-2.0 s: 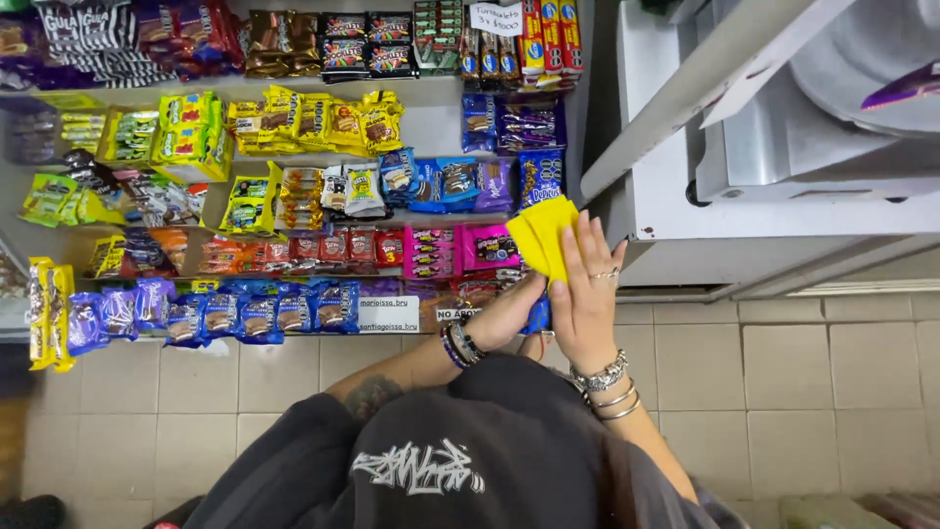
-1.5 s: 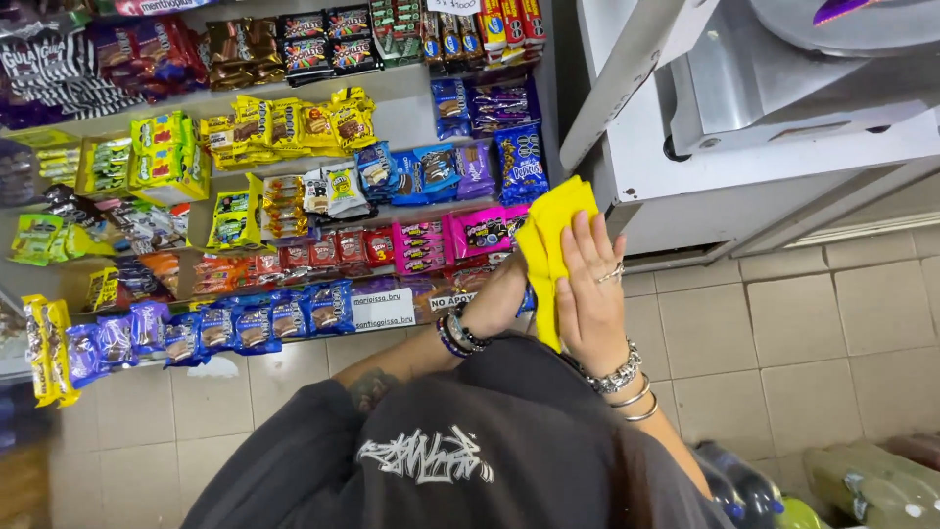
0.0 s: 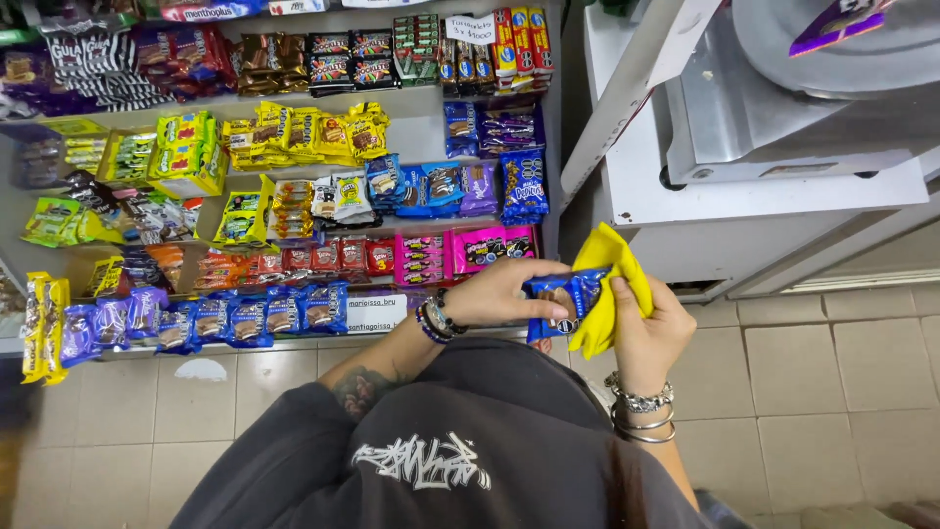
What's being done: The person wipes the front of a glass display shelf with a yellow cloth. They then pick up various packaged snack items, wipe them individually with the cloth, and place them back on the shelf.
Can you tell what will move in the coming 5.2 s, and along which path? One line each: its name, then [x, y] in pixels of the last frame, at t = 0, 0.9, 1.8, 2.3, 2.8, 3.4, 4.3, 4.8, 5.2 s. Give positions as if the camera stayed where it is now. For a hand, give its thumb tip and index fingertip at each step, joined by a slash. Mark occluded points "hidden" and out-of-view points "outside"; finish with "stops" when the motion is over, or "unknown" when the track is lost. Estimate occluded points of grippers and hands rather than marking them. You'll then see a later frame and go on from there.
yellow cloth: [611, 282] [610, 317] [534, 281] [525, 254] [585, 301] [556, 265] [529, 248] [566, 223] [513, 290]
blue alfajor packet: [567, 300] [621, 259] [386, 291] [362, 299] hidden hidden [360, 307] stops
blue alfajor packet: [461, 128] [461, 128] [461, 128] [461, 128] [467, 129] [454, 141] [531, 306] [530, 266] [496, 234]
left hand: [569, 325]/[580, 276] [619, 274]/[608, 229] [377, 301]/[365, 304] [388, 298]/[368, 279] [465, 132]/[458, 148] [465, 148]/[465, 155] [519, 257]/[554, 241] [505, 241]/[534, 231] [467, 226]/[480, 209]
right hand: [617, 276]/[624, 276] [609, 299]/[616, 298] [529, 283]/[535, 275] [538, 244]/[534, 247] [569, 282]/[574, 298] [586, 269]/[556, 257] [547, 294]/[537, 236] [580, 230]/[564, 196] [522, 265]/[509, 240]

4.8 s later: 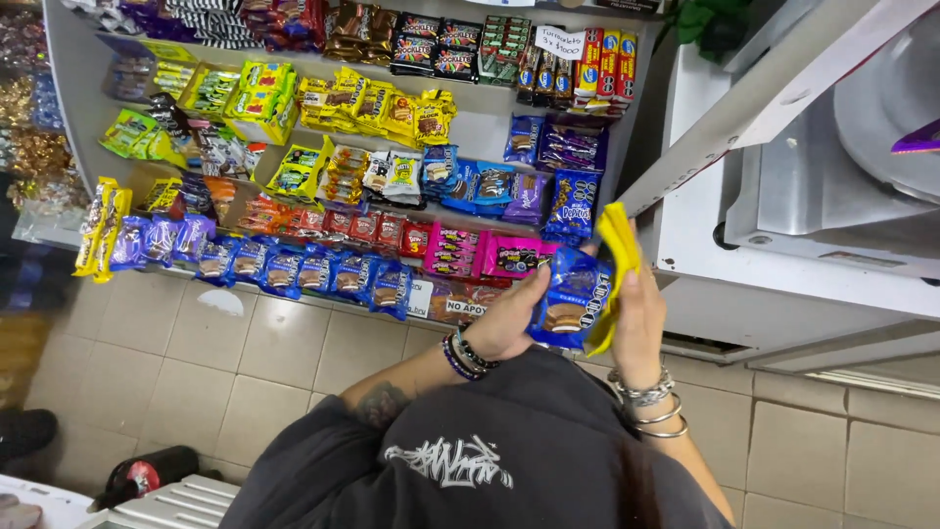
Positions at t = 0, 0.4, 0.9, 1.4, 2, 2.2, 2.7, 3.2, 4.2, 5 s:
yellow cloth: [617, 264] [548, 314] [578, 291] [552, 319] [569, 311] [598, 293] [551, 308] [570, 299] [642, 364] [552, 267]
blue alfajor packet: [573, 298] [548, 259] [520, 259] [522, 295] [506, 291] [484, 277] [489, 288] [435, 293] hidden [430, 292]
blue alfajor packet: [523, 140] [523, 140] [523, 140] [523, 140] [523, 140] [523, 140] [523, 140] [523, 140] [530, 138] [503, 221]
left hand: [554, 267]/[583, 264] [520, 243]/[537, 230] [531, 269]/[515, 227] [534, 321]/[537, 286] [511, 305]/[512, 275] [490, 286]/[483, 251] [490, 294]/[480, 260] [438, 304]/[424, 277] [539, 142]/[518, 157] [505, 241]/[491, 201]
right hand: [630, 275]/[621, 237] [563, 293]/[555, 265] [609, 275]/[594, 280] [554, 294]/[559, 289] [574, 288]/[586, 280] [611, 277]/[613, 271] [552, 278]/[562, 269] [572, 272]/[583, 263] [651, 343]/[642, 338] [565, 287]/[551, 219]

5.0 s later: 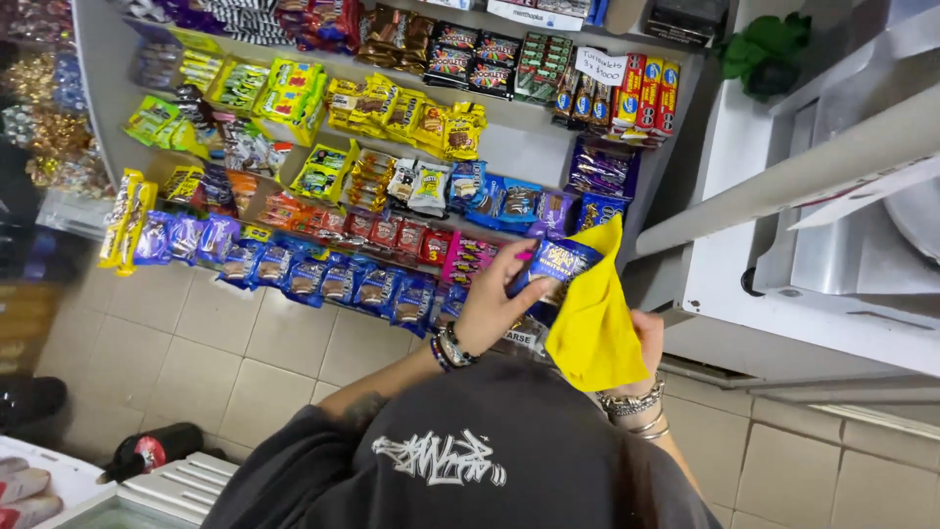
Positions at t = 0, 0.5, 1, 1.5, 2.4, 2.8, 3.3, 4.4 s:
yellow cloth: [595, 316] [583, 300] [598, 333] [653, 317] [569, 365] [552, 345] [513, 371] [574, 351]
blue alfajor packet: [554, 273] [569, 304] [552, 351] [570, 366] [539, 301] [534, 383] [494, 311] [520, 323]
left hand: [550, 286]/[537, 242] [562, 330]/[558, 288] [570, 376]/[565, 344] [566, 376]/[564, 343] [518, 289]/[528, 270] [539, 310]/[575, 311] [481, 269]/[525, 301] [524, 307]/[512, 296]
right hand: [609, 340]/[595, 266] [553, 341]/[585, 275] [580, 324]/[603, 306] [657, 315]/[663, 300] [564, 400]/[566, 354] [555, 365]/[548, 330] [538, 383]/[505, 364] [577, 338]/[575, 317]

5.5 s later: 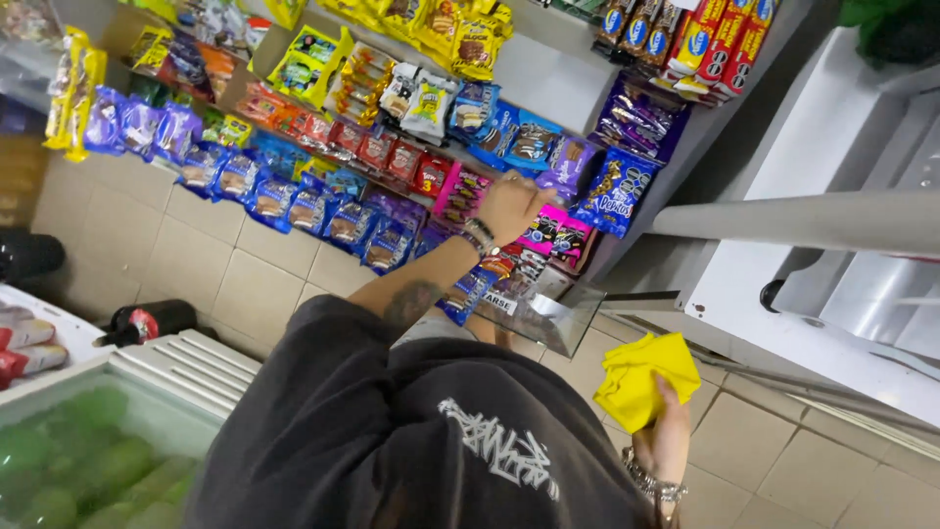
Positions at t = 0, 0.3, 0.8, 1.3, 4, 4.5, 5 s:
yellow cloth: [643, 378] [623, 396] [623, 377] [619, 394] [648, 149] [597, 134] [591, 136]
purple box of chocolate bars: [640, 118] [642, 118] [618, 111] [575, 168] [543, 311] stops
left hand: [555, 191]/[528, 217] [606, 124]/[594, 114] [592, 117]/[582, 128] [534, 185]/[538, 156] [636, 157]/[651, 164] [576, 138]/[598, 148] [587, 143]/[615, 135]
right hand: [656, 374]/[657, 358] [634, 389]/[628, 385] [635, 371]/[631, 373] [633, 389]/[628, 379] unknown

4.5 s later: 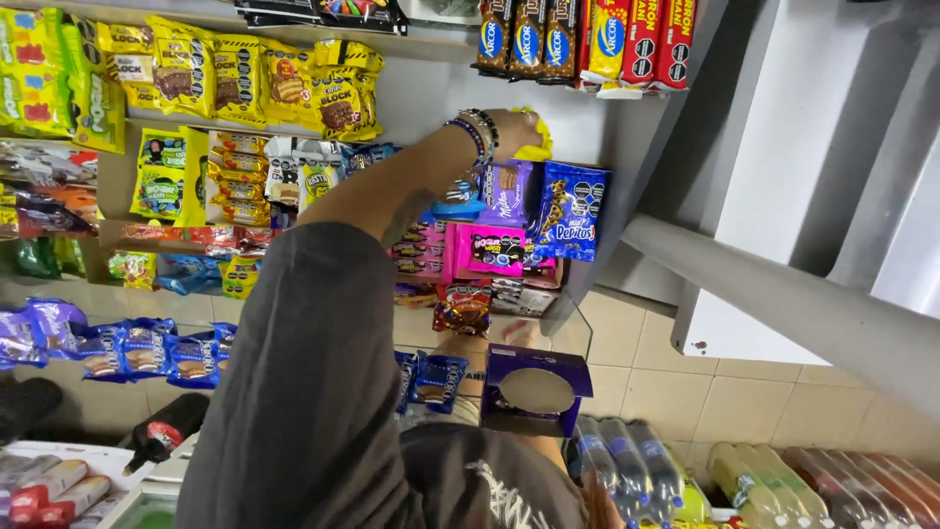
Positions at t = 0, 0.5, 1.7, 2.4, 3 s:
yellow cloth: [532, 135] [517, 208] [679, 507] [641, 516] [502, 265]
left hand: [510, 149]/[538, 151] [514, 223]/[546, 193] [684, 526]/[681, 476] [564, 453]/[605, 472] [492, 273]/[494, 250]

